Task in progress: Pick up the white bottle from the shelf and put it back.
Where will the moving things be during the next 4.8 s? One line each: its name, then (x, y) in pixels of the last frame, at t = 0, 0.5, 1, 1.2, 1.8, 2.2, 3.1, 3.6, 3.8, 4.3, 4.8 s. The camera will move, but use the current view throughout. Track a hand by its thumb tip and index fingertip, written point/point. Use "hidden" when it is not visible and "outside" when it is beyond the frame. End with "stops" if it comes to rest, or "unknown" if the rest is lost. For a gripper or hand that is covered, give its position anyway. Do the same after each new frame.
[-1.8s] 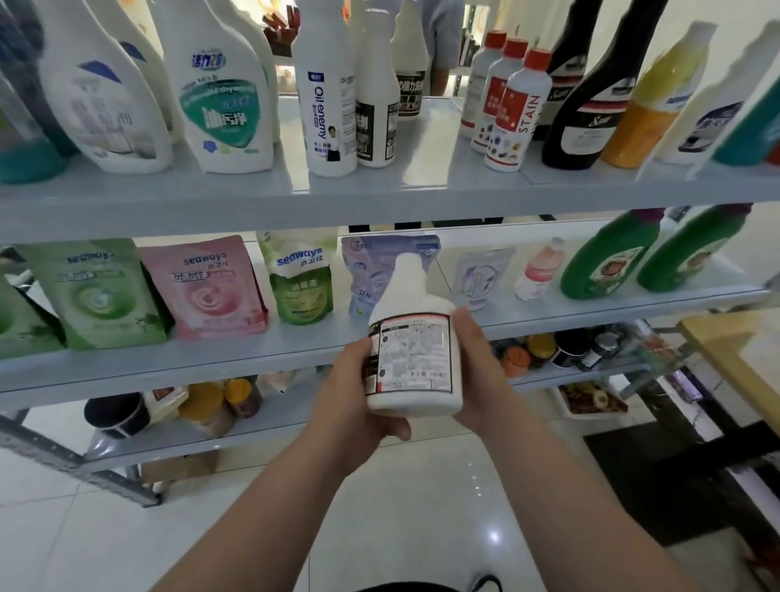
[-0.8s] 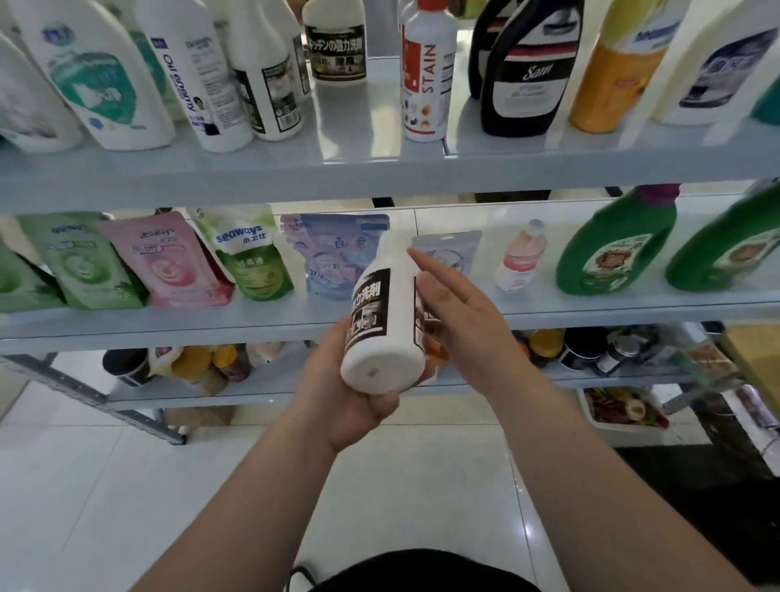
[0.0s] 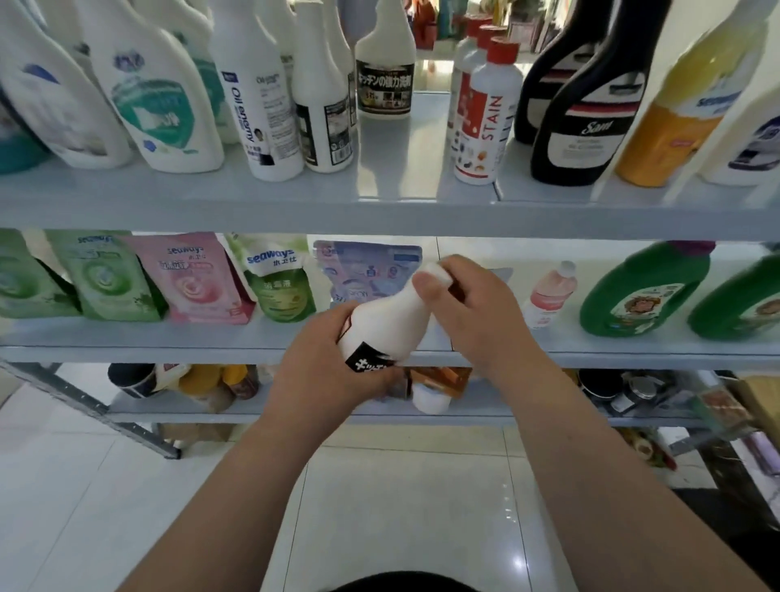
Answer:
white kitchen cleaner bottle with black label: (388, 327) (319, 303) (351, 127) (423, 7) outside outside (400, 56) (400, 73) (399, 72) (398, 83) (398, 83)
white kitchen cleaner bottle with black label: (385, 66) (385, 66) (385, 66) (385, 66) (400, 79) (403, 81) (418, 113) (417, 118) (418, 119) (415, 119) (379, 233)
left hand: (407, 375)/(380, 311) (305, 349)/(300, 276) (335, 194)/(299, 71) (390, 104)/outside (403, 11)/outside outside (443, 117)/(411, 48) (437, 129)/(401, 51) (435, 130)/(397, 54) (426, 126)/(392, 83) (355, 233)/(351, 204)
right hand: (421, 273)/(427, 293) (325, 192)/(344, 232) (332, 98)/(339, 32) outside outside outside (395, 10)/outside (396, 25)/(409, 8) (403, 27)/outside outside (379, 140)/(373, 127)

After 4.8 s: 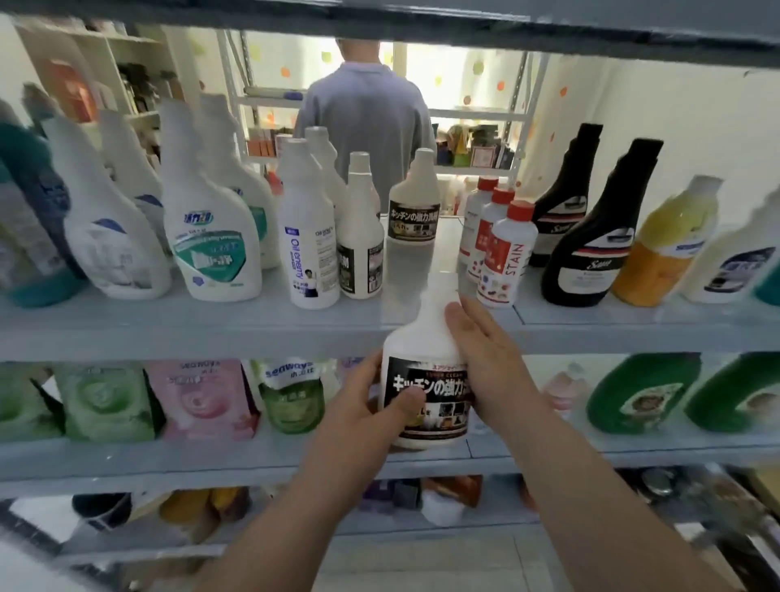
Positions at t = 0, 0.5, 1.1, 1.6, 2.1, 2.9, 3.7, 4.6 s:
white kitchen cleaner bottle with black label: (428, 369) (505, 450) (593, 443) (563, 487) (471, 559) outside outside (538, 511)
left hand: (425, 385)/(407, 347) (442, 428)/(476, 443) (610, 493)/(517, 412) (521, 484)/(548, 487) (440, 538)/(478, 526) outside outside (545, 540)/(484, 441)
right hand: (444, 302)/(432, 285) (524, 409)/(453, 409) (575, 425)/(535, 397) (524, 422)/(525, 439) (477, 469)/(423, 492) outside/(356, 567) outside/(368, 547) (510, 365)/(528, 388)

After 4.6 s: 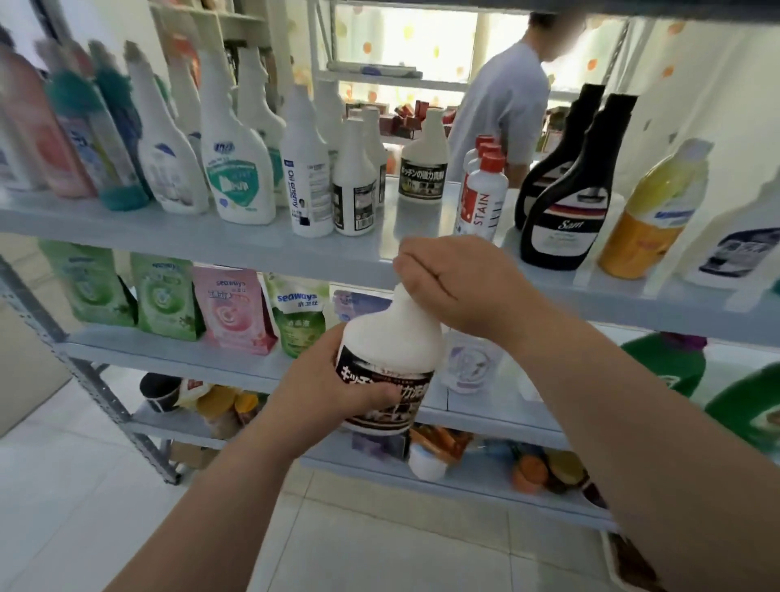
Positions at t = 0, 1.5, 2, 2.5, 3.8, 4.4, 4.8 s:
white kitchen cleaner bottle with black label: (390, 360) (423, 204) (421, 204) (422, 196) (424, 149) stops
white kitchen cleaner bottle with black label: (355, 183) (355, 183) (355, 183) (355, 183) (414, 209) (409, 209) (414, 200)
white kitchen cleaner bottle with black label: (374, 153) (379, 159) (401, 170) (409, 162) (427, 133) stops
red-capped white STAIN bottle: (481, 198) (481, 198) (481, 198) (481, 198) (481, 210) (488, 209) (485, 220)
left hand: (403, 394)/(386, 326) (372, 126)/(388, 126) (419, 137)/(416, 132) (420, 117)/(409, 115) (425, 238)/(402, 175) (420, 235)/(391, 190) (411, 226)/(375, 183)
right hand: (398, 254)/(415, 278) (404, 129)/(432, 137) (417, 158)/(425, 137) (418, 152)/(430, 130) (454, 232)/(481, 209) (462, 230)/(490, 204) (457, 236)/(494, 200)

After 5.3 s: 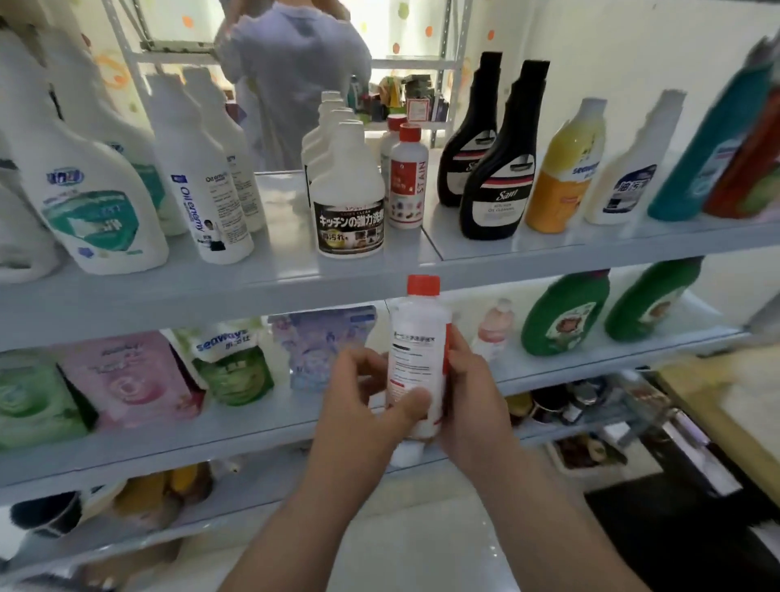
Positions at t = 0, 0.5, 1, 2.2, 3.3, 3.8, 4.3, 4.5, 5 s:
red-capped white STAIN bottle: (418, 356) (458, 384) (534, 374) (516, 360) (388, 353) (489, 243) (503, 204) (509, 200) (443, 202)
red-capped white STAIN bottle: (407, 178) (407, 178) (407, 178) (407, 178) (407, 178) (407, 178) (415, 168) (430, 187) (382, 232)
left hand: (427, 394)/(391, 373) (434, 396)/(427, 386) (536, 377)/(511, 364) (537, 380)/(487, 346) (400, 356)/(381, 314) (461, 238)/(455, 202) (431, 188)/(394, 134) (449, 205)/(408, 150) (398, 248)/(391, 215)
right hand: (430, 345)/(407, 321) (453, 377)/(460, 333) (548, 358)/(539, 312) (519, 337)/(500, 309) (403, 286)/(392, 298) (476, 264)/(496, 207) (489, 229)/(516, 170) (493, 226)/(523, 169) (423, 224)/(454, 170)

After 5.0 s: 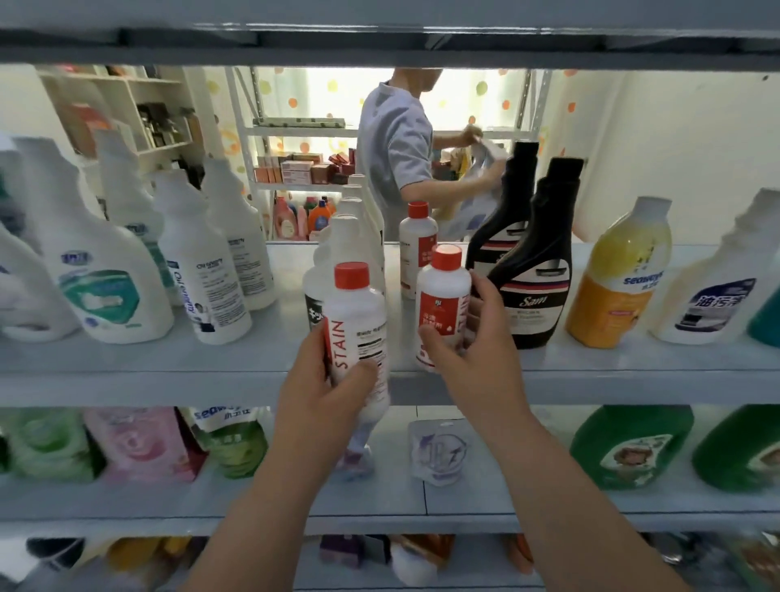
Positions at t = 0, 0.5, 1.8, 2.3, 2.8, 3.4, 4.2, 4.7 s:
red-capped white STAIN bottle: (441, 308) (423, 278) (417, 269) stops
red-capped white STAIN bottle: (356, 342) (331, 384) (554, 538) (616, 591) outside (472, 591) outside (276, 591)
left hand: (373, 362)/(365, 325) (336, 399)/(336, 356) (483, 520)/(493, 502) outside/(587, 579) outside outside/(466, 556) outside (277, 551)/(299, 522)
right hand: (419, 328)/(461, 271) (404, 294)/(442, 263) (573, 537)/(552, 486) (612, 524)/(601, 495) (579, 539)/(538, 526) (479, 546)/(451, 499) (335, 549)/(356, 577) (314, 512)/(310, 484)

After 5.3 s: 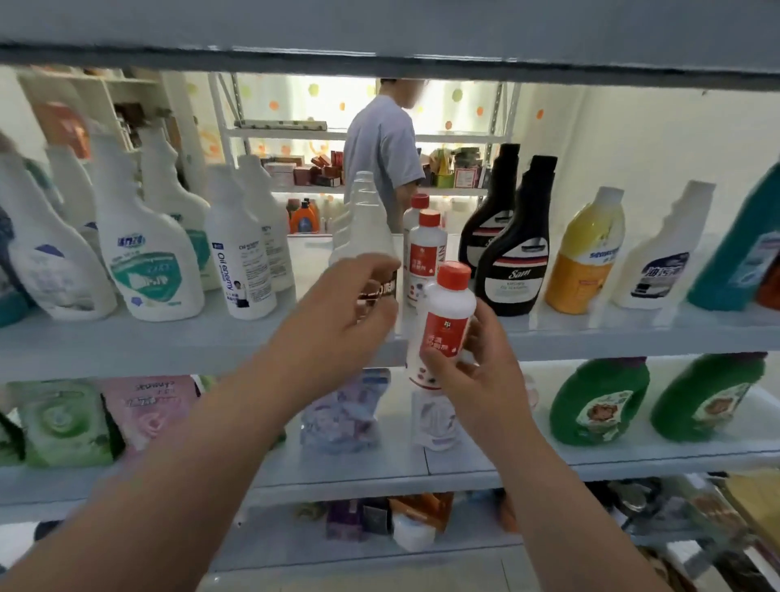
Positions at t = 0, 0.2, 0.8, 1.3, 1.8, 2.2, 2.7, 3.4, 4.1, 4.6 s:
red-capped white STAIN bottle: (441, 327) (446, 291) (435, 274) (435, 266) (431, 262) (418, 244) stops
red-capped white STAIN bottle: (414, 220) (414, 220) (417, 213) (426, 170) (389, 197) (354, 305) (369, 316) (417, 396) (494, 399) (534, 427)
left hand: (396, 298)/(403, 260) (420, 182)/(436, 167) (426, 204)/(437, 192) (426, 144)/(420, 126) (373, 160)/(377, 125) (354, 248)/(362, 225) (361, 255)/(362, 230) (389, 394)/(422, 384) (486, 410)/(494, 397) (538, 432)/(547, 408)
right hand: (422, 349)/(457, 296) (424, 309)/(454, 263) (418, 291)/(440, 250) (415, 284)/(442, 248) (411, 277)/(445, 242) (403, 256)/(431, 233) (417, 284)/(419, 268) (396, 438)/(441, 382) (535, 426)/(521, 385) (599, 429)/(593, 370)

